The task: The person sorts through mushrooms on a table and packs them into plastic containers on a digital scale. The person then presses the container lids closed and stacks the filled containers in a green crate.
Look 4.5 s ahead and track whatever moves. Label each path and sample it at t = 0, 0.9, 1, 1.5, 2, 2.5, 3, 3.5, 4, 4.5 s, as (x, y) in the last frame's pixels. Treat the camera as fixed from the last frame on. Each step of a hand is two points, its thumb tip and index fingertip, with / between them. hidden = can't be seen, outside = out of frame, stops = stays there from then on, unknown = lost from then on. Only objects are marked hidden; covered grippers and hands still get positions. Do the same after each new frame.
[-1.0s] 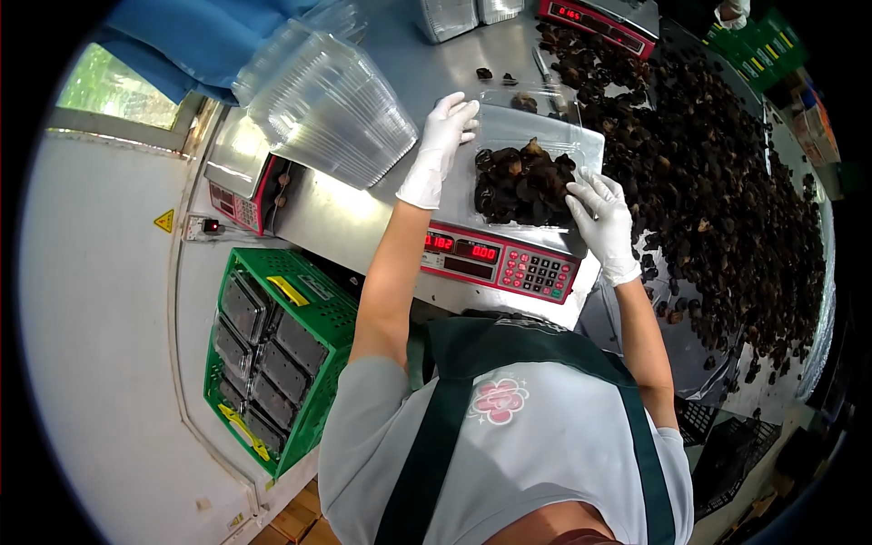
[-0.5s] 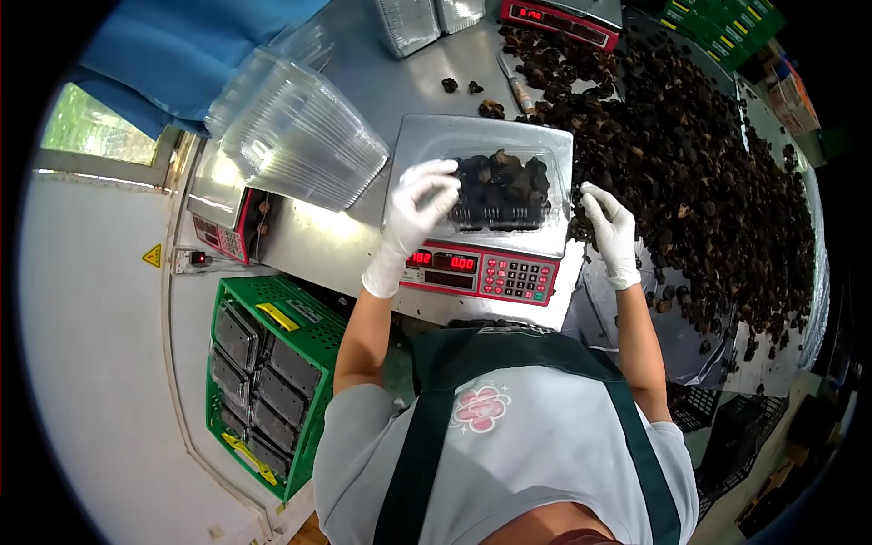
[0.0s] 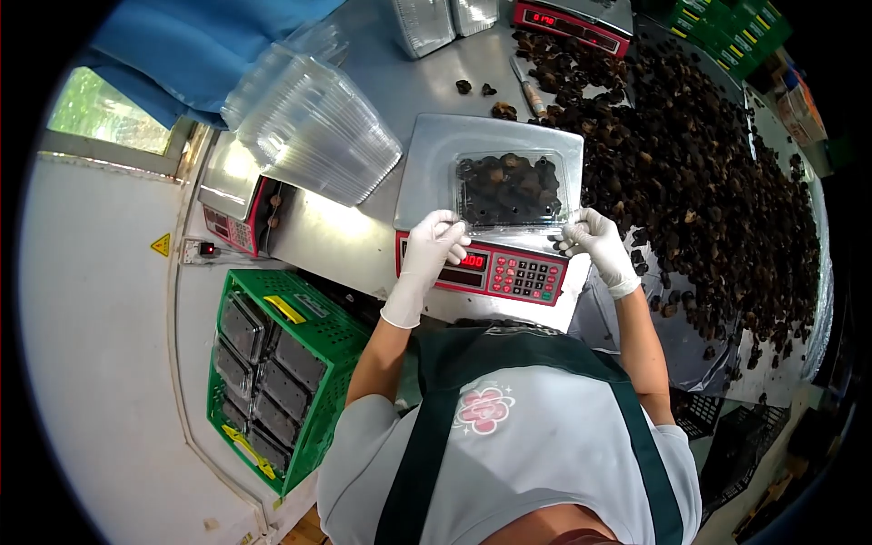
clear plastic container of mushrooms: (510, 189) (505, 278) (506, 279) (505, 284) (504, 293) (483, 318) (350, 380) (232, 409) stops
left hand: (461, 225)/(459, 218) (443, 233)/(439, 223) (441, 234)/(437, 224) (440, 239)/(434, 233) (435, 254)/(438, 242) (417, 297)/(402, 279) (329, 408)/(343, 375) (223, 410)/(218, 419) (275, 437)/(267, 438) (282, 439)/(279, 435)
right hand: (566, 224)/(565, 225) (580, 247)/(585, 253) (582, 245)/(586, 255) (582, 253)/(584, 258) (576, 259)/(577, 262) (545, 282)/(548, 285) (431, 399)/(420, 386) (413, 383)/(409, 376) (436, 382)/(433, 374) (443, 406)/(442, 399)

